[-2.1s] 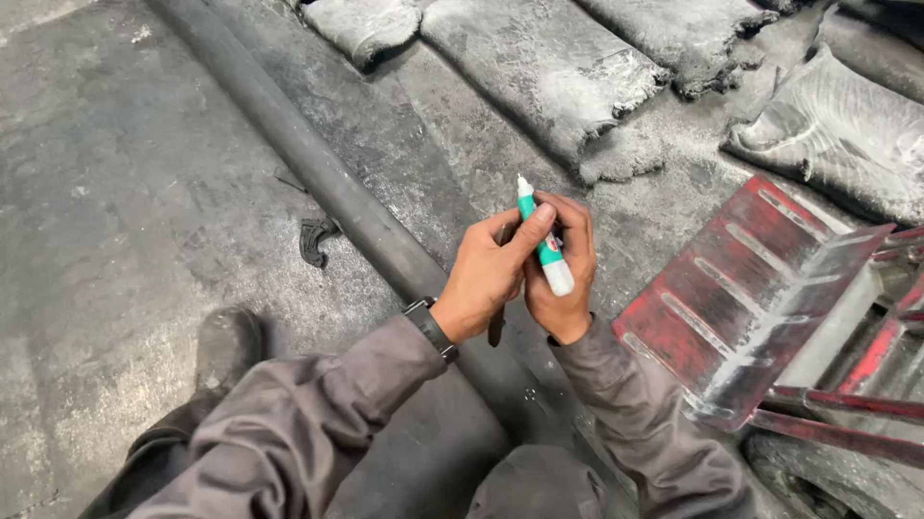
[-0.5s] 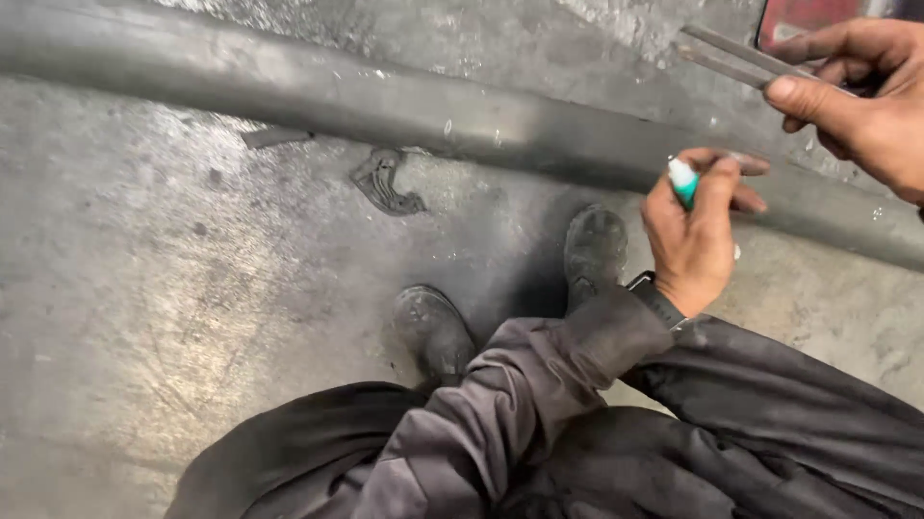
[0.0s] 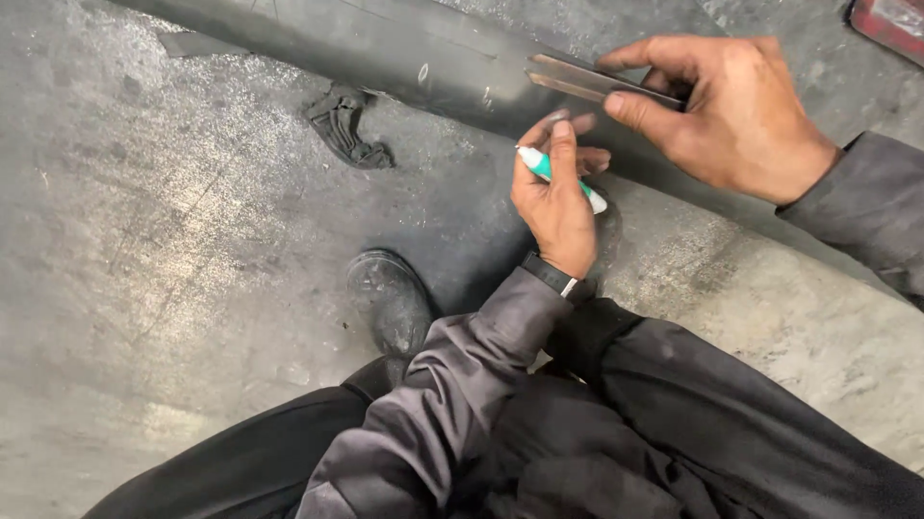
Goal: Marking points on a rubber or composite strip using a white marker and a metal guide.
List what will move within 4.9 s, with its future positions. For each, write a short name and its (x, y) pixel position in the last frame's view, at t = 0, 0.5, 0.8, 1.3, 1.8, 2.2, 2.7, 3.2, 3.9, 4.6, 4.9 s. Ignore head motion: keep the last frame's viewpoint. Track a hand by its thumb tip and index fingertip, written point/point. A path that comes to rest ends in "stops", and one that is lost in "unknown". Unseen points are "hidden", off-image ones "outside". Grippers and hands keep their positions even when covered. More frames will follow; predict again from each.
green and white marker pen: (562, 177) (574, 197) (596, 152) (597, 148) (603, 148) (603, 147) (615, 158) (624, 159) (623, 153) (607, 150) (592, 152)
dark two-pronged metal guide: (609, 88) (653, 98) (675, 103) (675, 101) (675, 101) (671, 100) (639, 88) (608, 102) (643, 86) (642, 121) (611, 119)
left hand: (562, 132)/(563, 117) (571, 153)/(581, 149) (615, 112)/(617, 109) (623, 105)/(620, 102) (626, 105)/(625, 107) (624, 104)/(626, 107) (623, 112)/(620, 96) (625, 124)/(617, 100) (624, 103)/(632, 95) (614, 97)/(619, 111) (601, 99)/(603, 114)

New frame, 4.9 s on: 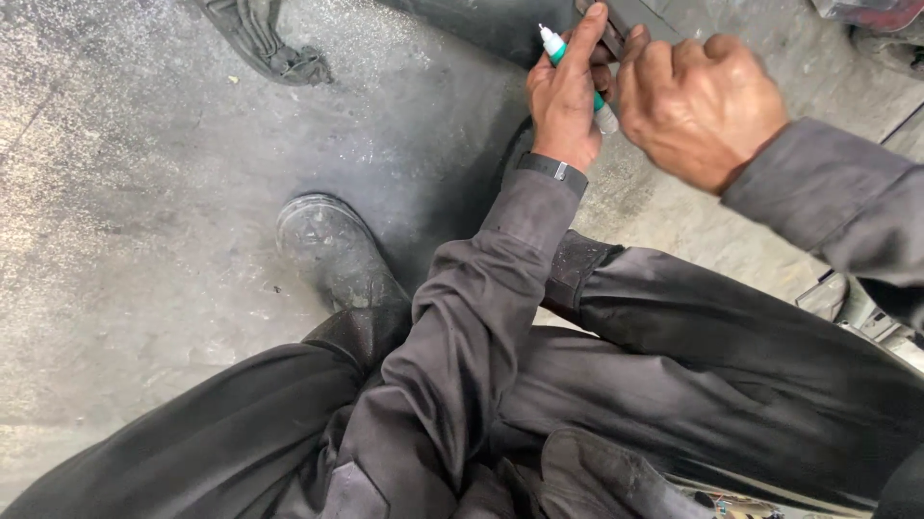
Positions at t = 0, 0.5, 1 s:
green and white marker pen: (579, 79) (576, 112) (592, 102)
dark two-pronged metal guide: (614, 40) outside outside
left hand: (597, 15)/(594, 34) (575, 45)/(603, 56) (590, 34)/(630, 35)
right hand: (645, 77)/(645, 28) outside outside

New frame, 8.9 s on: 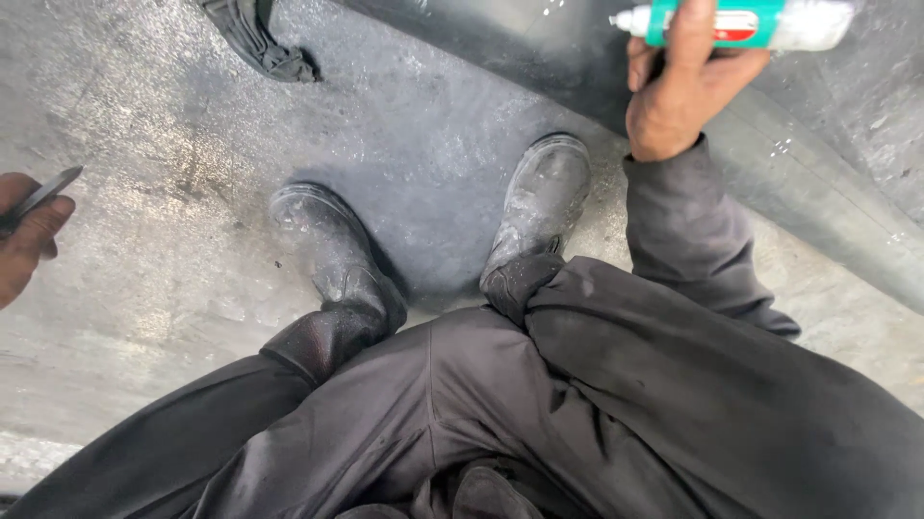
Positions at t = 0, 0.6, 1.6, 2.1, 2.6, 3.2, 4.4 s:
green and white marker pen: (733, 23) outside outside (585, 37) (639, 139) (551, 86) (549, 72)
dark two-pronged metal guide: (26, 206) (74, 271) hidden outside (770, 85) (695, 36) (691, 27)
left hand: (75, 207)/(59, 230) (92, 222)/(133, 262) unknown
right hand: (694, 6)/outside outside unknown

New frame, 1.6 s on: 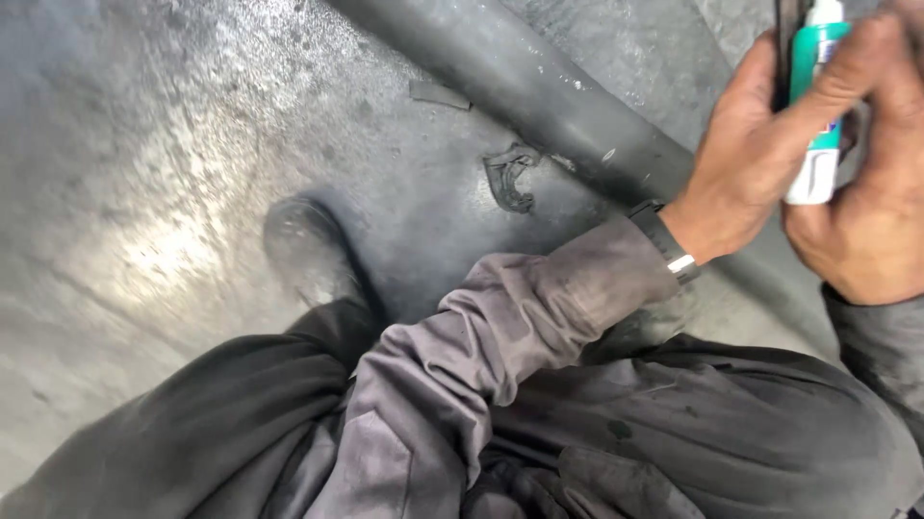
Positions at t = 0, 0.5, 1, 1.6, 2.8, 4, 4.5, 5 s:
green and white marker pen: (819, 98) (787, 195) (769, 250) (688, 218) (690, 210) (695, 208) (696, 215) (703, 218)
dark two-pronged metal guide: (787, 50) (818, 166) (835, 230) (790, 201) (786, 196) (772, 178) (727, 175) (695, 174)
left hand: (852, 76)/(845, 70) (919, 347)/(893, 327) (815, 253)/(809, 238) (722, 199)/(713, 181) (721, 190)/(718, 188) (727, 190)/(725, 183) (729, 203)/(724, 176) (736, 207)/(728, 182)

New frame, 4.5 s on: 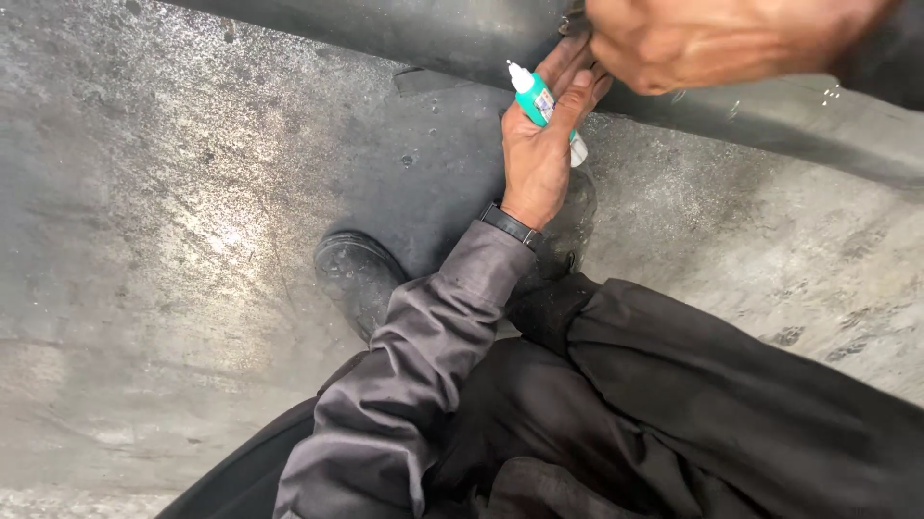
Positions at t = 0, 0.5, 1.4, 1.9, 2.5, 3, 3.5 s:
green and white marker pen: (547, 114) (561, 113) (553, 103) (537, 113) (529, 129) (535, 134) (528, 173)
dark two-pronged metal guide: (599, 20) (595, 14) (615, 96) (572, 76) (619, 21) (618, 83) (542, 144)
left hand: (580, 82)/(577, 33) (593, 84)/(588, 38) (583, 52)/(597, 72) (554, 66)/(579, 89) (534, 80)/(579, 75) (547, 83)/(590, 75) (539, 126)/(565, 111)

